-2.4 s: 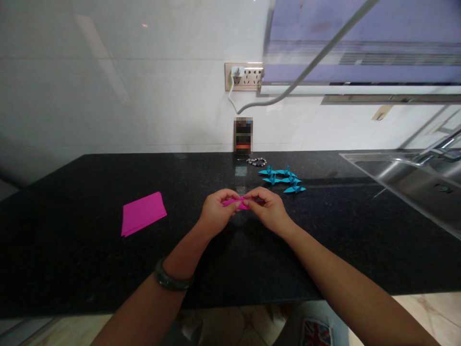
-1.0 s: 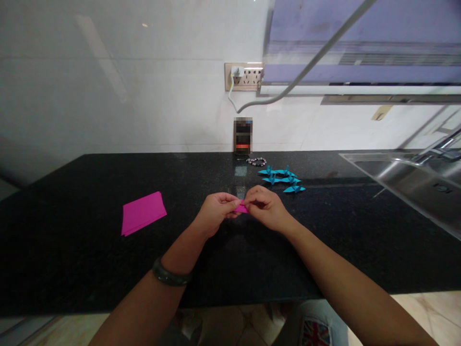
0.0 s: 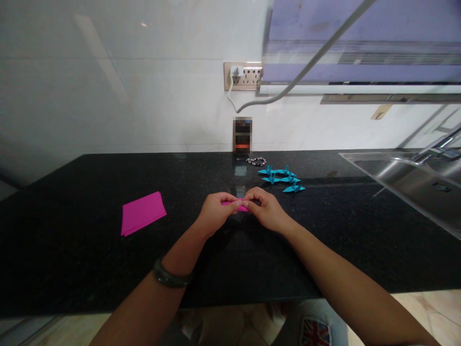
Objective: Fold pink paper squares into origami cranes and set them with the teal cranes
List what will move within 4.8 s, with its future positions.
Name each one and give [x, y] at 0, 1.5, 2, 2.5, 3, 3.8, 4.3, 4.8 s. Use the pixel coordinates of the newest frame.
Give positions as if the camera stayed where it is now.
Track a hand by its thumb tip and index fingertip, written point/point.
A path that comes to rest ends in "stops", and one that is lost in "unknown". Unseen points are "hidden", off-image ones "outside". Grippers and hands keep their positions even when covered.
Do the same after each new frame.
folded pink origami paper: [241, 206] [238, 201] [244, 195] [244, 195] [241, 203] stops
left hand: [243, 202]/[241, 204] [240, 197]/[239, 200] [241, 200]/[242, 194] [239, 199]/[243, 196] [242, 203]/[242, 201] stops
right hand: [245, 202]/[245, 206] [245, 200]/[245, 196] [248, 198]/[248, 200] [250, 198]/[252, 181] [246, 204]/[242, 199] [247, 202]/[242, 199] [246, 201]/[243, 198] [246, 201]/[243, 203]

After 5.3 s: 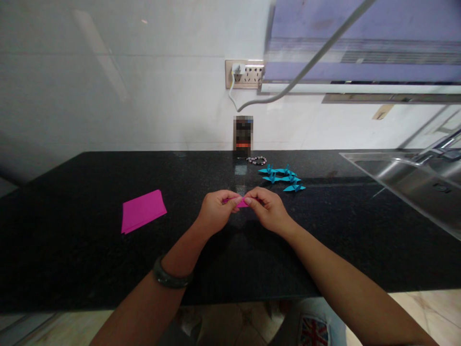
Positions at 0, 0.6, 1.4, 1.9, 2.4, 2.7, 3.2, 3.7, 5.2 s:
folded pink origami paper: [242, 202] [242, 204] [239, 198] [241, 196] [242, 195] [240, 195] [240, 193] [240, 193] [246, 193]
right hand: [248, 200]/[245, 203] [246, 200]/[245, 205] [250, 193]/[250, 193] [245, 199]/[246, 199] [247, 199]/[247, 198] [247, 200]/[246, 203] [246, 202]/[241, 202] [245, 202]/[242, 202] [247, 198]/[245, 200]

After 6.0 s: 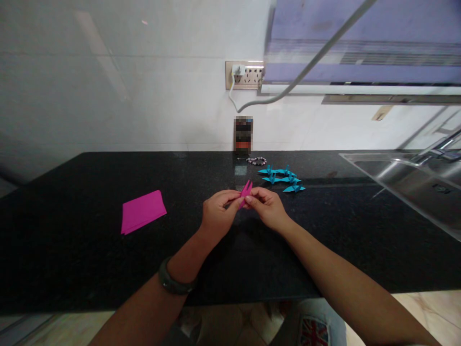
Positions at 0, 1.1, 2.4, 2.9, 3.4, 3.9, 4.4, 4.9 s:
folded pink origami paper: [246, 194] [244, 200] [241, 204] [242, 212] [242, 214] [243, 219] [245, 220] [236, 198]
left hand: [241, 200]/[243, 196] [244, 201]/[242, 199] [245, 201]/[241, 202] [246, 209]/[239, 211] [247, 210]/[240, 213] [248, 214]/[240, 216] [251, 215]/[241, 216] [238, 193]/[230, 203]
right hand: [246, 199]/[244, 199] [247, 198]/[246, 200] [246, 200]/[244, 200] [243, 204]/[244, 205] [247, 200]/[245, 203] [242, 209]/[247, 210] [249, 195]/[247, 206] [243, 201]/[244, 208]

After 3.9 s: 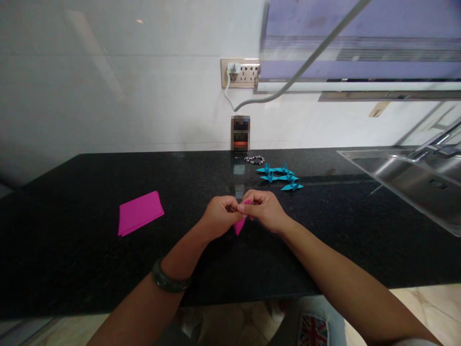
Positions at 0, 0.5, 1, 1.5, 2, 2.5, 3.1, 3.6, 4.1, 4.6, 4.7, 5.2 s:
folded pink origami paper: [241, 218] [243, 219] [234, 198] [233, 196] [245, 196] [241, 193] [237, 196] [239, 199] [242, 199] [242, 202] [243, 202] [240, 198]
left hand: [246, 213]/[238, 216] [249, 215]/[239, 216] [235, 192]/[227, 202] [239, 197]/[233, 194] [245, 205]/[241, 207] [245, 203]/[242, 203] [241, 198]/[242, 201] [243, 202]/[242, 205] [243, 201]/[235, 193] [242, 202]/[241, 200] [240, 203]/[242, 200] [242, 201]/[239, 187]
right hand: [240, 208]/[245, 210] [247, 194]/[245, 205] [241, 200]/[242, 207] [239, 202]/[242, 203] [247, 194]/[253, 184] [243, 197]/[248, 192] [245, 197]/[242, 197] [243, 199]/[243, 197] [244, 202]/[243, 198] [248, 201]/[245, 200] stops

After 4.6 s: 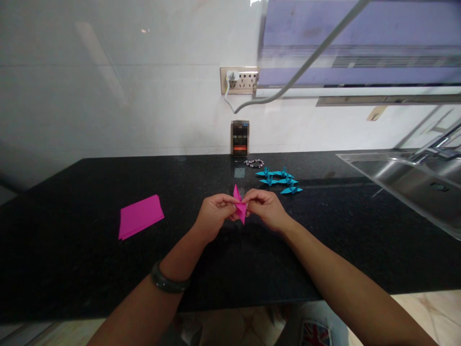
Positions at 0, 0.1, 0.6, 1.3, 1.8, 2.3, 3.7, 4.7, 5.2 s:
folded pink origami paper: [241, 206] [241, 206] [239, 202] [239, 200] [239, 201] [242, 194] [241, 213] [238, 207] [238, 205]
left hand: [240, 206]/[239, 203] [238, 206]/[240, 203] [240, 204]/[237, 190] [239, 204]/[238, 208] [239, 204]/[238, 208] [238, 200]/[237, 210] [239, 207]/[238, 205] [239, 203]/[239, 201] [240, 205]/[242, 207]

